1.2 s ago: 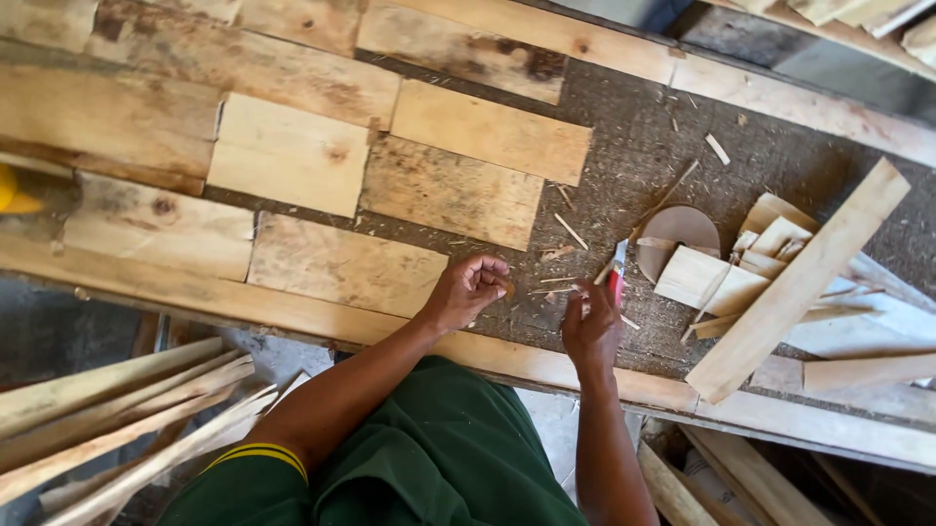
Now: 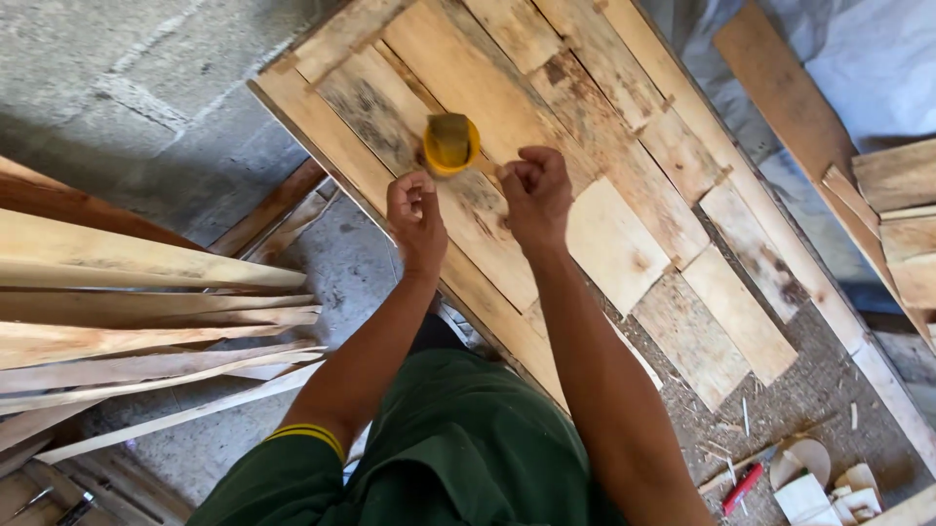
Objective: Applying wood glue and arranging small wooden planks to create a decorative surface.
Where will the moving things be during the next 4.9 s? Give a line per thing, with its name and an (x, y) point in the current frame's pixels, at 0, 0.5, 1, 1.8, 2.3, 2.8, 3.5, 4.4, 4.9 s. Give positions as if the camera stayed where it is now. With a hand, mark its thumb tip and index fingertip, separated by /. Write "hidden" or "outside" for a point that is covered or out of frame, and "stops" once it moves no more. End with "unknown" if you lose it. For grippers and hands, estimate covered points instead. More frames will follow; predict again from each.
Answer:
small strip of brown paper tape: (503, 171) (457, 133) (455, 141) (462, 138) (469, 141) (457, 133) (450, 135) (429, 122) (427, 129)
left hand: (430, 182)/(424, 177) (449, 130)/(420, 122) (445, 132)/(421, 117) (440, 122)/(426, 119) (443, 116)/(429, 121) (444, 121)/(421, 121) (439, 127)/(434, 134) (416, 116)/(419, 124) (419, 122)/(419, 129)
right hand: (505, 168)/(523, 155) (459, 131)/(476, 120) (462, 139)/(480, 134) (477, 142)/(495, 136) (473, 140)/(490, 133) (460, 131)/(481, 122) (465, 139)/(484, 122) (454, 142)/(473, 125) (436, 136)/(463, 123)

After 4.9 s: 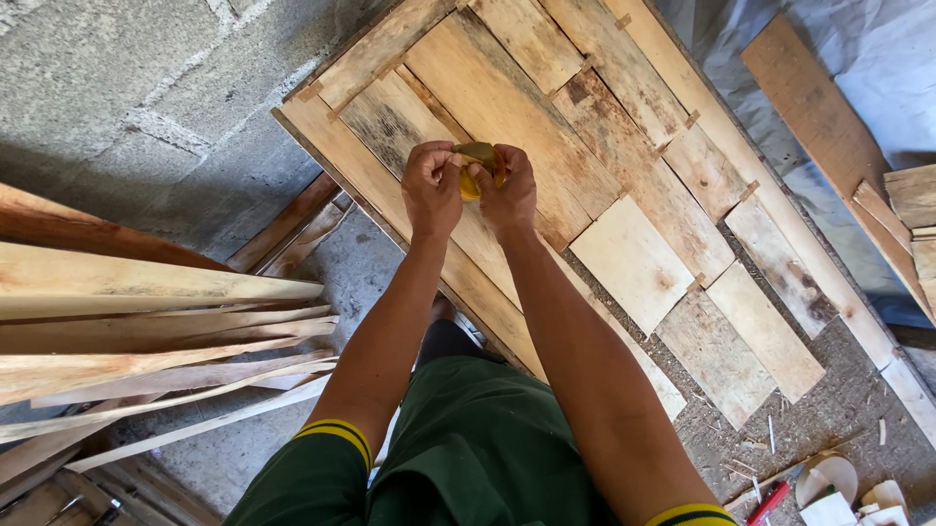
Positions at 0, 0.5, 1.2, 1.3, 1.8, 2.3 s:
small strip of brown paper tape: (464, 159) (460, 162) (448, 171) (464, 187) (584, 251) hidden
left hand: (458, 154)/(457, 161) (454, 158)/(454, 164) (431, 173)/(434, 178) (447, 185)/(449, 191) (576, 241)/(573, 242) (674, 354)/(671, 339)
right hand: (472, 166)/(498, 151) (472, 159)/(496, 151) (497, 170)/(515, 150) (489, 188)/(508, 161) (597, 243)/(614, 227) (721, 294)/(737, 280)

